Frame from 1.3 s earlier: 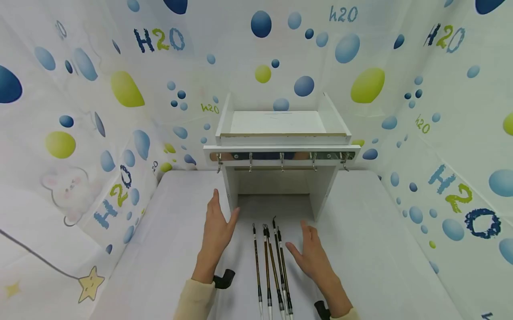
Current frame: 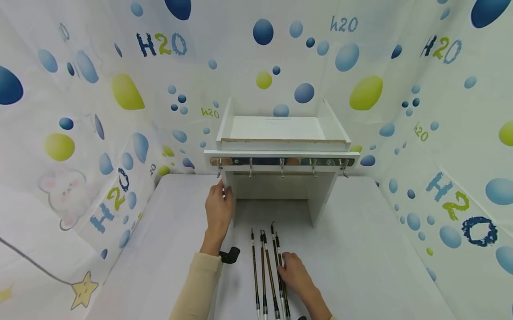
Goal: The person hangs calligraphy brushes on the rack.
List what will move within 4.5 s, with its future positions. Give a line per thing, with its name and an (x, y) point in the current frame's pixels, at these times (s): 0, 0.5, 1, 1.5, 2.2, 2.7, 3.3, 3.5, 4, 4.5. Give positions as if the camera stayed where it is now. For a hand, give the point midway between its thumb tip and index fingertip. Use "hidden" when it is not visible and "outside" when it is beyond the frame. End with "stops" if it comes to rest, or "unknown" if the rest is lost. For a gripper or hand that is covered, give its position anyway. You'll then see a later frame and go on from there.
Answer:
dark brown calligraphy brush: (284, 280) (282, 279) (282, 280) (282, 279) (290, 268) (300, 254) (311, 238) (318, 230) (331, 224) (333, 225)
right hand: (274, 261) (273, 262) (273, 264) (272, 262) (280, 247) (292, 232) (305, 221) (314, 217) (327, 212) (331, 213)

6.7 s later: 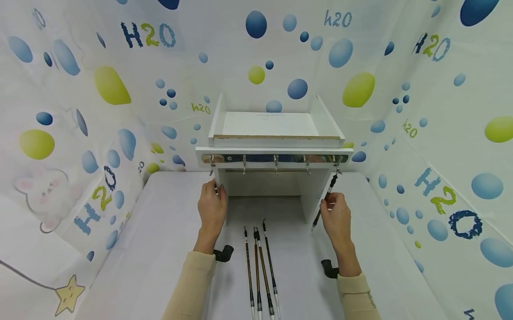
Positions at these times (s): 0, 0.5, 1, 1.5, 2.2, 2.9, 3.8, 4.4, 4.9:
right hand: (320, 199) (322, 199) (321, 199) (313, 202) (280, 226) (265, 240) (261, 251) (261, 254) (266, 247)

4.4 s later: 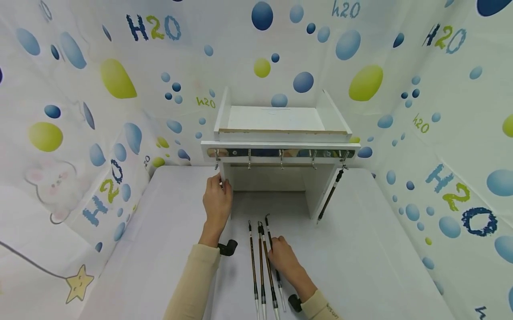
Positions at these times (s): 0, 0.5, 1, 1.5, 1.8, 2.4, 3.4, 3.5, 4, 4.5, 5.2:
black calligraphy brush: (275, 260) (279, 256) (285, 244) (293, 229) (296, 224) (302, 219) (306, 220) (307, 220) stops
right hand: (265, 248) (270, 242) (277, 229) (286, 218) (290, 214) (296, 211) (301, 215) stops

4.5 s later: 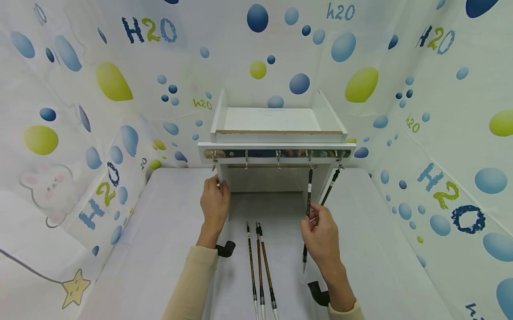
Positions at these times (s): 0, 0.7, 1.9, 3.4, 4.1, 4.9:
black calligraphy brush: (307, 224) (306, 223) (310, 219) (306, 219) (303, 201) (302, 194)
right hand: (302, 212) (302, 213) (303, 210) (298, 209) (294, 205) (292, 197)

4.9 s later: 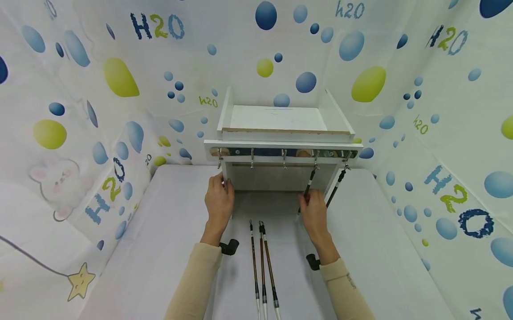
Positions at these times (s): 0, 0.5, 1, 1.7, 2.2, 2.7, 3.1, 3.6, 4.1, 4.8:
brown calligraphy brush with white bristles: (270, 269) (270, 269) (270, 269) (270, 269) (270, 269) (270, 269) (270, 270) (271, 270) (273, 267) (278, 253)
right hand: (296, 197) (296, 196) (298, 193) (281, 218) (266, 243) (265, 247) (262, 247) (261, 251) (264, 248) (269, 230)

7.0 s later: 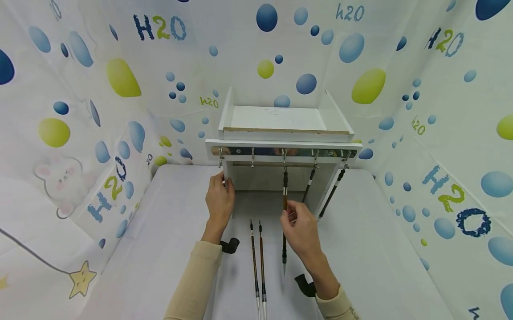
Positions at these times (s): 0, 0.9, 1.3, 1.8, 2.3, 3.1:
brown calligraphy brush with white bristles: (285, 225) (284, 222) (282, 219) (282, 209) (281, 203) (281, 202)
right hand: (278, 209) (278, 207) (277, 206) (275, 203) (274, 199) (275, 198)

